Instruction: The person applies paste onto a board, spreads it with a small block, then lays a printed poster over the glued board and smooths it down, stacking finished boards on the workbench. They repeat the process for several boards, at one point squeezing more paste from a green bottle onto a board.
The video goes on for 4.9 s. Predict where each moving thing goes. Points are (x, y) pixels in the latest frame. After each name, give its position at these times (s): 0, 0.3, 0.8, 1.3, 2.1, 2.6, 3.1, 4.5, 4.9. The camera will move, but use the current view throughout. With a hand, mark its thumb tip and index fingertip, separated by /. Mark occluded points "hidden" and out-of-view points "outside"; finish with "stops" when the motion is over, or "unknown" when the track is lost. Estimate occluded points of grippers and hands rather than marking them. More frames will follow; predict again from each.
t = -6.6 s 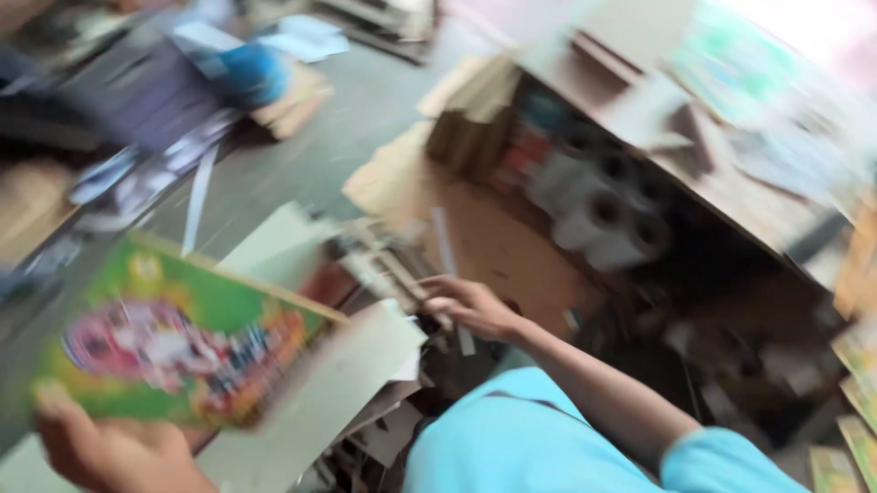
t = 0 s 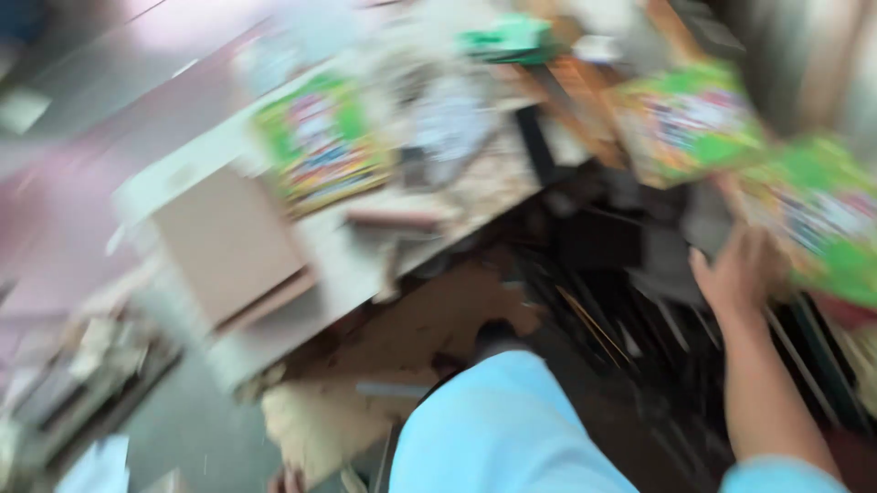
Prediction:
plastic sheet with white paste: (449, 123) (449, 123) (449, 123) (449, 123) (439, 119) (216, 218) (219, 234) (222, 229) (228, 223)
small flat scraper: (414, 167) (414, 167) (414, 167) (417, 177) (413, 173) (233, 251) (227, 242) (247, 319) (272, 302)
left hand: (281, 470)/(279, 465) (256, 418)/(253, 410) (270, 318)/(270, 305) (334, 214)/(334, 208) (424, 120)/(429, 116) (229, 241)/(226, 233) (236, 253)/(232, 251) (242, 245)/(237, 245) (244, 244)/(239, 241)
right hand: (692, 253)/(745, 222) (544, 260)/(543, 232) (429, 224)/(411, 182) (435, 210)/(427, 169) (437, 202)/(424, 164) (266, 250)/(242, 240) (239, 237)/(229, 230) (279, 321)/(258, 312) (301, 301)/(280, 289)

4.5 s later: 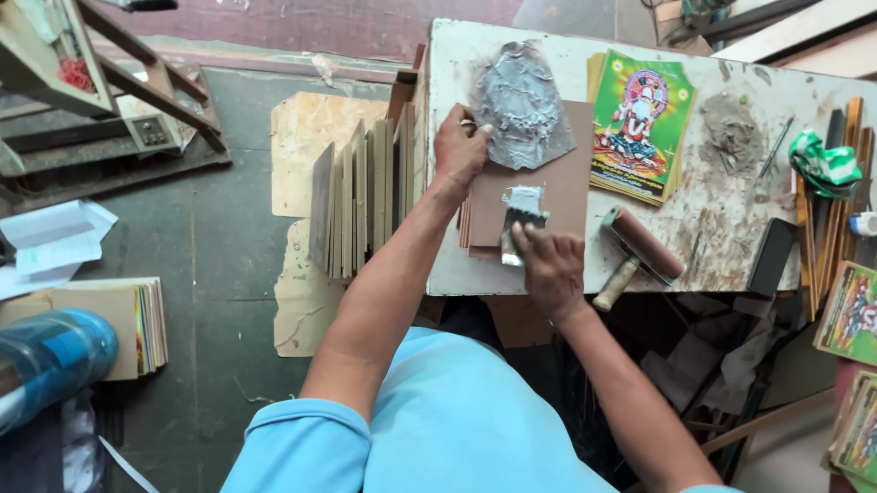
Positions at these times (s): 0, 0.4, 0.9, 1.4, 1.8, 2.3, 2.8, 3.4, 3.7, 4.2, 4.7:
plastic sheet with white paste: (521, 105) (526, 102) (695, 148) (722, 201) stops
small flat scraper: (522, 233) (617, 254) (793, 323) (792, 273) (601, 205) (578, 246) (559, 192) (496, 162) (438, 253) (462, 184) (466, 252)
brown backing board: (529, 185) (529, 185) (529, 185) (529, 185) (529, 185) (532, 173) (500, 187) (501, 188) (510, 180) (508, 194) (499, 183)
left hand: (492, 126)/(483, 121) (488, 125)/(478, 115) (644, 154)/(645, 141) (674, 182)/(675, 166) (450, 217)/(426, 205) (494, 253)/(457, 219) (400, 231)/(442, 210) (420, 231)/(472, 205) (434, 235)/(482, 217) (429, 241)/(487, 224) (419, 239)/(472, 223)
right hand: (528, 249)/(516, 226) (612, 262)/(605, 237) (800, 336)/(790, 322) (801, 287)/(791, 275) (620, 207)/(613, 198) (594, 244)/(585, 229) (561, 193)/(563, 176) (500, 189)/(486, 180) (443, 265)/(415, 241) (481, 167)/(477, 168) (495, 235)/(463, 226)

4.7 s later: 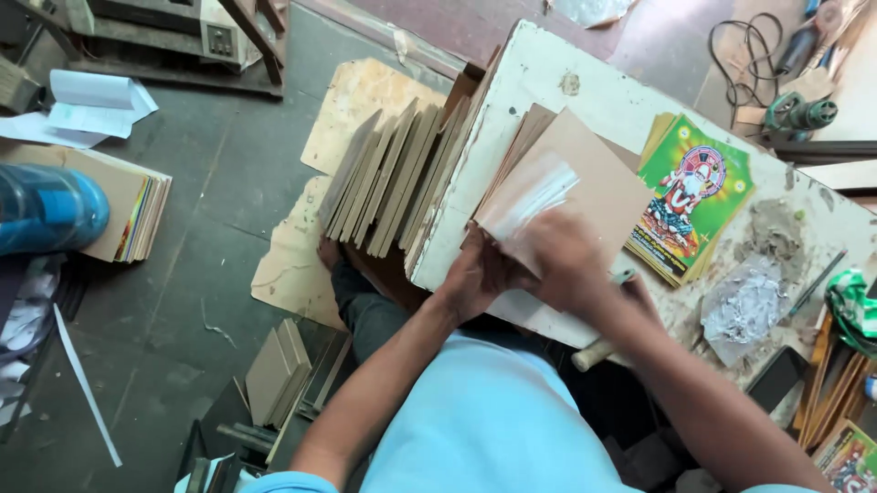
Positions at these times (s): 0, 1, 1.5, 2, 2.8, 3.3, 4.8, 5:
small flat scraper: (521, 246) (583, 200) (548, 246) (541, 293) (664, 170) (617, 296) (459, 270) (464, 264)
brown backing board: (565, 200) (555, 198) (556, 191) (553, 185) (544, 209) (547, 235) (550, 202) (550, 205)
left hand: (470, 223)/(522, 228) (476, 215)/(523, 214) (482, 213)/(522, 210) (485, 218)/(511, 211) (471, 225)/(498, 221) (484, 209)/(540, 214) (456, 243)/(500, 241) (452, 238)/(501, 234)
right hand: (551, 242)/(526, 221) (603, 206)/(592, 192) (576, 256)/(559, 235) (569, 291)/(553, 271) (685, 162)/(678, 154) (651, 295)/(641, 279) (480, 283)/(445, 256) (484, 275)/(461, 249)

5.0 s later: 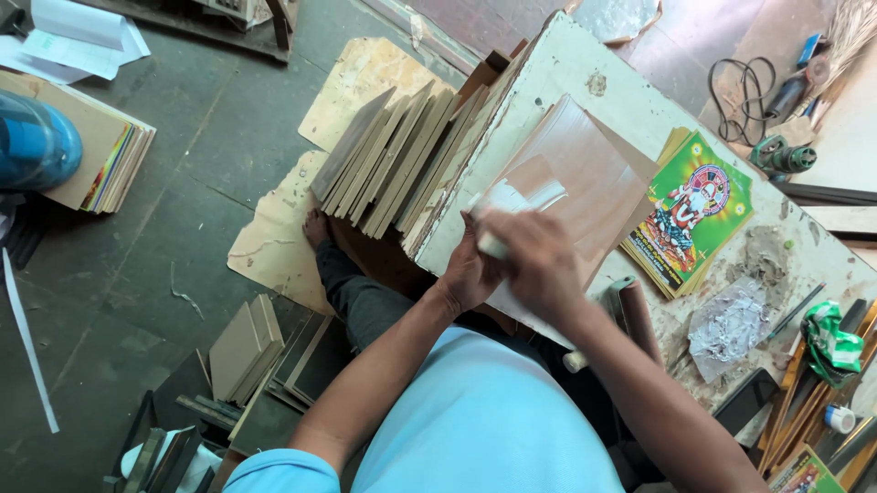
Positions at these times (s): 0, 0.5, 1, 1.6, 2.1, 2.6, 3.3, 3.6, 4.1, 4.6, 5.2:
small flat scraper: (486, 233) (486, 230) (495, 256) (580, 207) (572, 239) (603, 218) (568, 292) (632, 289) (591, 127) (624, 146) (574, 177)
brown backing board: (562, 194) (561, 185) (553, 183) (548, 177) (557, 177) (565, 177) (559, 191) (555, 184) (558, 199) stops
left hand: (463, 214)/(511, 217) (460, 209)/(509, 213) (455, 200)/(506, 208) (473, 205)/(522, 201) (483, 203)/(524, 203) (493, 204)/(526, 205) (475, 200)/(515, 208) (478, 200)/(512, 205) (478, 197)/(528, 212) (469, 207)/(520, 209) (472, 202)/(522, 206)
right hand: (503, 247)/(487, 217) (510, 232)/(500, 208) (530, 260)/(507, 236) (587, 228)/(579, 198) (587, 250)/(576, 226) (613, 232)/(606, 216) (552, 309)/(558, 291) (648, 271)/(657, 248) (591, 136)/(588, 118) (628, 145)/(626, 144) (591, 189)/(579, 172)

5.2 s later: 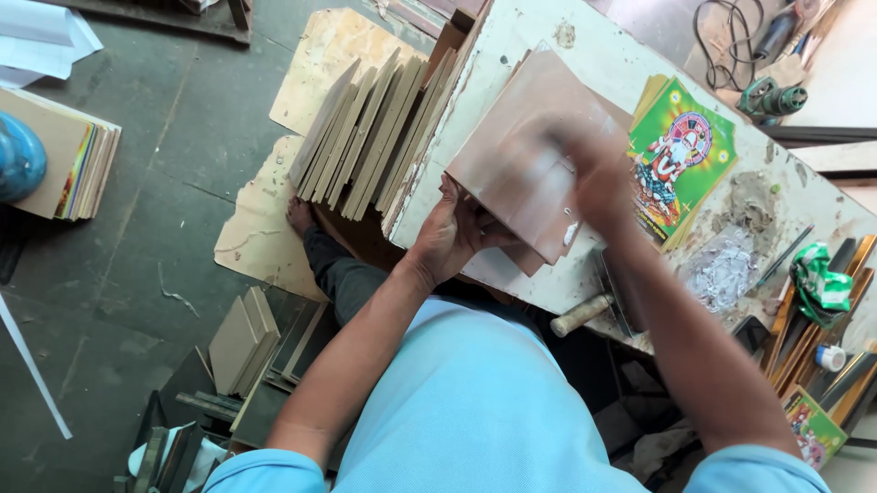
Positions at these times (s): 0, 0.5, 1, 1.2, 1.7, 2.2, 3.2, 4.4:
small flat scraper: (551, 137) (569, 127) (586, 118) (593, 115) (614, 130) (597, 195) (514, 236) (709, 282)
brown backing board: (534, 156) (533, 150) (530, 144) (532, 142) (546, 156) (545, 154) (547, 151) (553, 161)
left hand: (445, 175)/(502, 174) (436, 171)/(493, 171) (438, 172)/(491, 174) (456, 181)/(491, 176) (472, 191)/(500, 185) (467, 191)/(497, 187) (469, 191)/(499, 186) (488, 218)/(494, 222)
right hand: (570, 148)/(556, 131) (539, 204)/(534, 178) (557, 211)/(548, 198) (603, 124)/(598, 110) (619, 146)/(615, 134) (586, 213)/(589, 182) (544, 247)/(525, 218) (692, 289)/(716, 275)

